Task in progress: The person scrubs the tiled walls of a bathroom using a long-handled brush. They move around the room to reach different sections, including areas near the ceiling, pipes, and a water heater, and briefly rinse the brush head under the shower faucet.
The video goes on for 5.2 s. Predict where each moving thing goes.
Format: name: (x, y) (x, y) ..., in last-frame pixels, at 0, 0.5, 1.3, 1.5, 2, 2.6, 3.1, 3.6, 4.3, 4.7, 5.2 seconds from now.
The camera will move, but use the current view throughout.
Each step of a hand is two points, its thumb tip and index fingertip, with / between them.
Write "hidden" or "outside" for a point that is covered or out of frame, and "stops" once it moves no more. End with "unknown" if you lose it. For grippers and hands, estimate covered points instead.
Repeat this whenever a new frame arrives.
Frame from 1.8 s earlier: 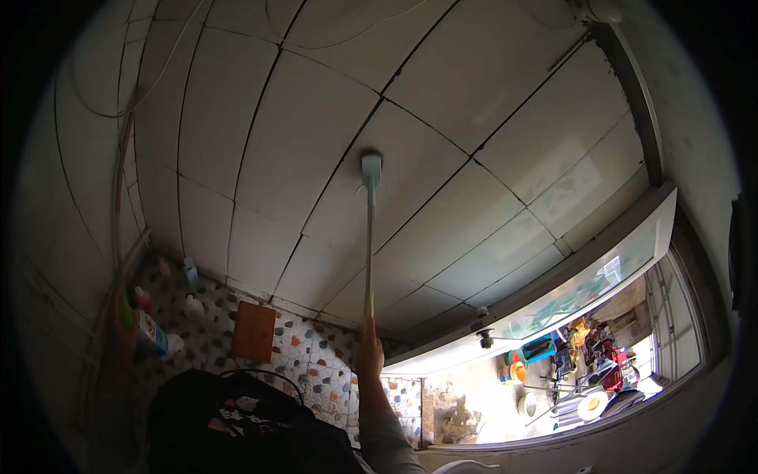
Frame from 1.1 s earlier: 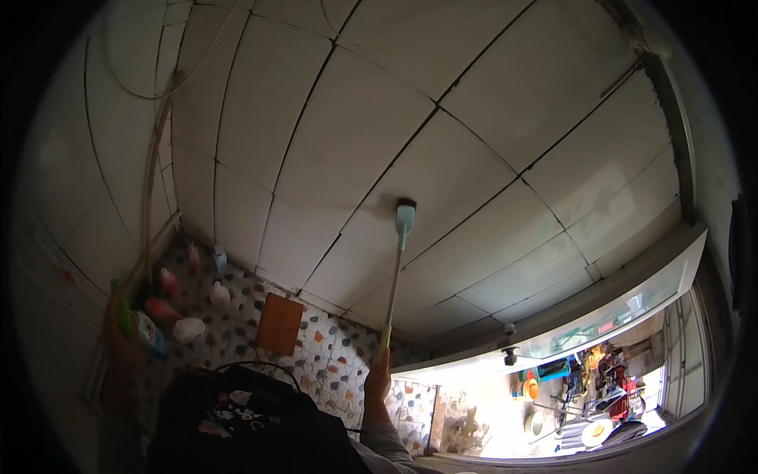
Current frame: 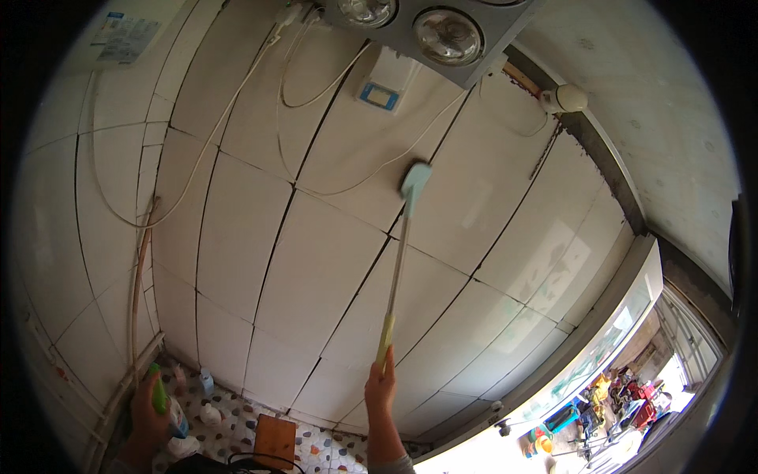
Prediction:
long-handled scrub brush: (399, 267) (365, 330) (352, 357) (370, 326) (298, 426) (227, 404) (215, 410) (177, 387) (171, 391) (202, 419) (176, 402)
spray bottle with green trigger: (169, 410) (150, 411) (155, 403) (154, 403) (157, 413) (133, 380) (166, 399) (168, 403) (170, 409) (164, 398) (163, 403)
left hand: (166, 405)/(157, 375) (141, 399)/(132, 376) (156, 396)/(148, 373) (163, 399)/(152, 368) (152, 400)/(135, 372) (136, 387)/(119, 364) (172, 410)/(163, 404) (173, 413)/(166, 409) (175, 421)/(172, 415) (163, 408)/(161, 405) (166, 416)/(159, 410)
right hand: (376, 365)/(391, 349) (339, 419)/(355, 405) (333, 437)/(347, 421) (365, 412)/(377, 394) (330, 471)/(334, 461) (271, 444)/(275, 441) (243, 434)/(247, 429) (196, 411)/(193, 402) (195, 407)/(192, 401) (227, 438)/(224, 431) (207, 417)/(202, 410)

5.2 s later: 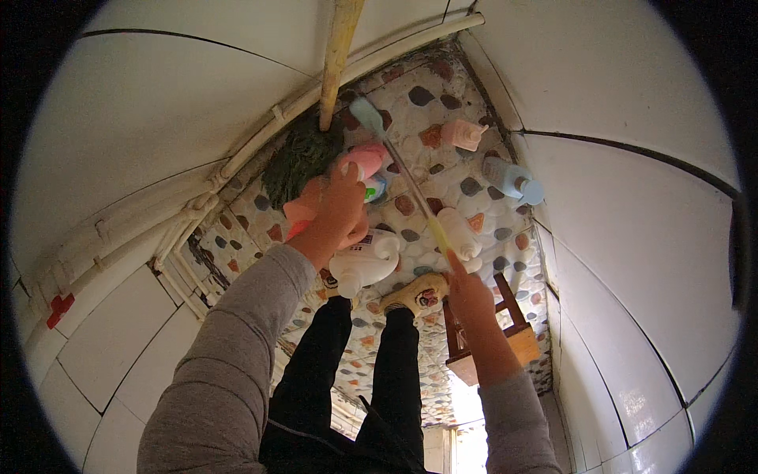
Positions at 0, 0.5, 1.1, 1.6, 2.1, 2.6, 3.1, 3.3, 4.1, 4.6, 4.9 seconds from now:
long-handled scrub brush: (411, 187) (427, 211) (442, 255) (445, 255) (435, 256) (438, 253) (435, 252) (440, 253) (449, 230) (400, 267) (398, 259)
spray bottle with green trigger: (373, 188) (373, 167) (405, 113) (424, 112) (463, 83) stops
small pink bottle with white cap: (362, 162) (369, 137) (409, 80) (408, 72) stops
pale pink square pump bottle: (463, 135) (463, 135) (463, 135) (463, 135) (476, 125) (486, 78) (491, 85) stops
large coral detergent jug: (306, 211) (306, 211) (306, 211) (306, 211) (306, 211) (306, 211) (336, 216) (351, 207) (445, 138) stops
white detergent jug: (364, 260) (364, 260) (364, 260) (364, 260) (364, 260) (364, 260) (364, 260) (364, 260) (364, 260) (365, 247) (369, 215)
left hand: (362, 217)/(354, 190) (358, 160)/(357, 153) (398, 97)/(399, 92) (414, 107)/(419, 100) (475, 128)/(477, 118) (489, 90)/(475, 80) (300, 253)/(306, 221) (320, 229)/(329, 196) (394, 223)/(392, 173) (343, 267)/(359, 244) (354, 220)/(369, 204)
right hand: (453, 282)/(454, 253) (447, 318)/(454, 291) (420, 357)/(435, 335) (409, 355)/(426, 334) (401, 356)/(422, 335) (408, 348)/(429, 328) (400, 352)/(422, 331) (406, 352)/(428, 331) (424, 324)/(442, 304) (355, 364)/(373, 344) (358, 355)/(374, 340)

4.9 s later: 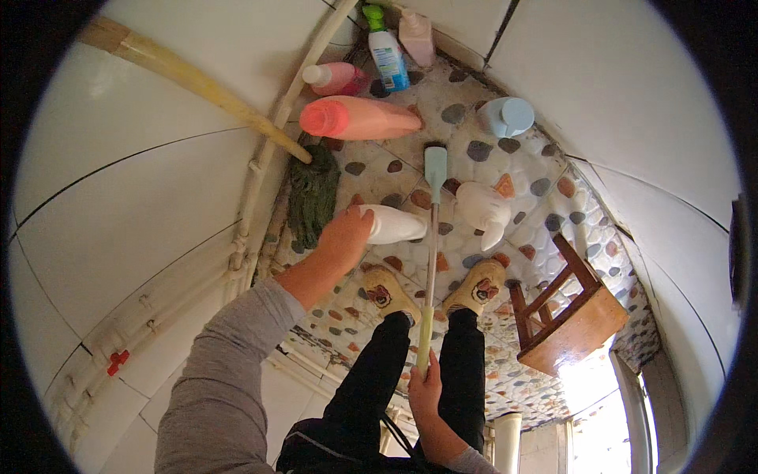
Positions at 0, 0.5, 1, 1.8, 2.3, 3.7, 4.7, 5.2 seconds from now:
long-handled scrub brush: (432, 258) (430, 259) (440, 233) (471, 239) (476, 237) (477, 231) (615, 264) (652, 315)
white detergent jug: (387, 225) (372, 157) stops
white pump bottle: (483, 211) (483, 211) (490, 192) (455, 123) (445, 87) (420, 84) stops
left hand: (357, 235)/(366, 214) (340, 165)/(343, 145) (501, 216)/(510, 197) (434, 117)/(430, 100) (430, 95)/(442, 67) (467, 348)/(463, 311) (381, 402)/(352, 362) (407, 440)/(379, 401)
right hand: (414, 371)/(430, 351) (409, 367)/(426, 347) (430, 348)/(446, 324) (420, 351)/(440, 333) (421, 346)/(445, 327) (498, 345)/(506, 316) (619, 389)/(626, 352) (632, 438)/(644, 414)

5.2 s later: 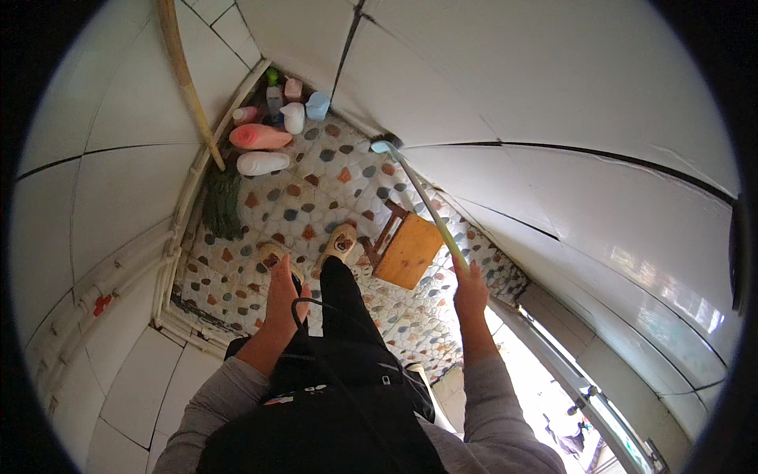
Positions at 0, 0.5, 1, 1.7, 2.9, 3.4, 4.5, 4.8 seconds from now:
long-handled scrub brush: (426, 201) (421, 189) (475, 229) (529, 280) (671, 351) (622, 297) (598, 243) (514, 257)
left hand: (305, 285)/(286, 256) (288, 287)/(262, 254) (270, 280)/(234, 246) (317, 281)/(283, 236) (613, 413)/(616, 411) (561, 372)/(561, 371) (571, 330)/(568, 326) (515, 309)/(509, 306)
right hand: (466, 282)/(456, 256) (463, 254)/(450, 231) (512, 326)/(506, 303) (533, 387)/(536, 372) (499, 455)/(526, 444) (466, 452)/(495, 442) (496, 453)/(526, 442) (474, 444)/(497, 434)

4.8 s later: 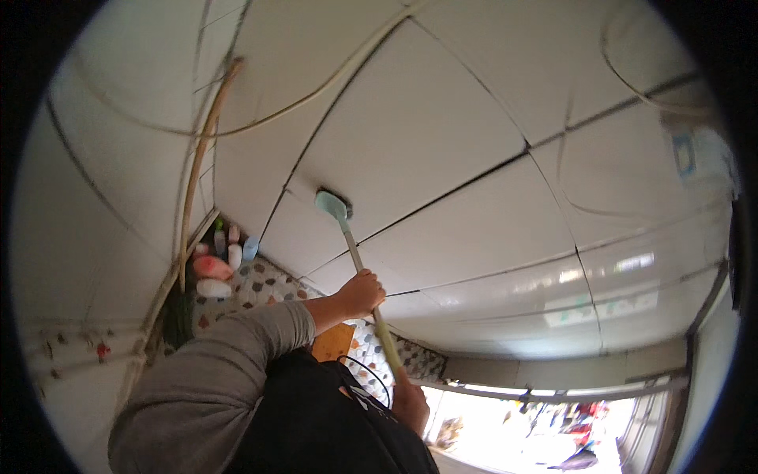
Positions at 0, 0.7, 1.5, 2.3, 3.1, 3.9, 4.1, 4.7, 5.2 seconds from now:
long-handled scrub brush: (360, 273) (409, 284) (404, 313) (462, 345) (515, 347) (498, 340) (463, 351) (485, 348) (442, 362)
left hand: (379, 304)/(374, 302) (415, 322)/(409, 321) (403, 343)/(399, 339) (457, 342)/(452, 342) (506, 370)/(505, 368) (487, 366)/(485, 365) (451, 370)/(450, 369) (483, 376)/(480, 374) (437, 372)/(435, 369)
right hand: (401, 391)/(406, 370) (394, 413)/(407, 398) (376, 428)/(394, 413) (429, 430)/(444, 415) (457, 427)/(454, 411) (444, 425)/(443, 411) (419, 428)/(412, 415) (442, 440)/(430, 427) (414, 434)/(405, 422)

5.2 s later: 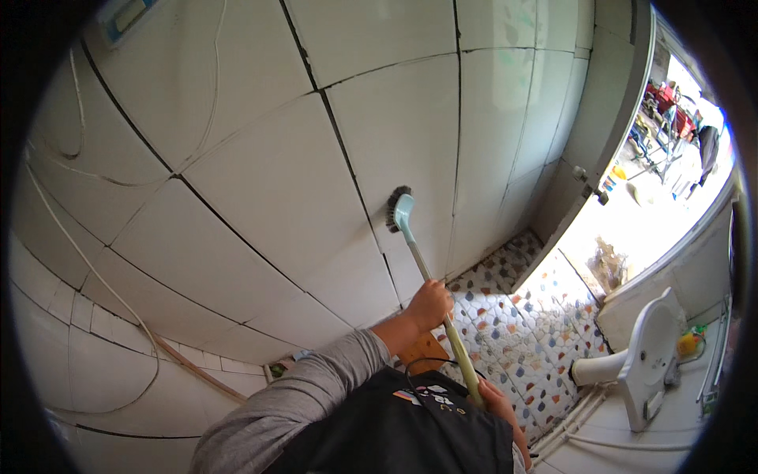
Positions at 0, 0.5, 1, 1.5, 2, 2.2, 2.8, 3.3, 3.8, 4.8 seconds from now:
long-handled scrub brush: (434, 294) (363, 252) (390, 245) (473, 225) (502, 178) (498, 158) (501, 200) (503, 110) (515, 62) (529, 153)
left hand: (445, 304)/(440, 305) (388, 224)/(369, 244) (421, 270)/(411, 279) (505, 246)/(501, 247) (525, 206)/(523, 202) (519, 182)/(517, 178) (533, 223)/(531, 222) (541, 156)/(539, 157) (544, 101)/(545, 100) (556, 181)/(555, 182)
right hand: (482, 380)/(471, 373) (438, 368)/(436, 332) (447, 380)/(453, 350) (531, 342)/(536, 309) (553, 285)/(551, 256) (554, 264)/(551, 236) (563, 291)/(562, 267) (556, 244)/(559, 220) (568, 189)/(570, 161) (599, 226)/(593, 204)

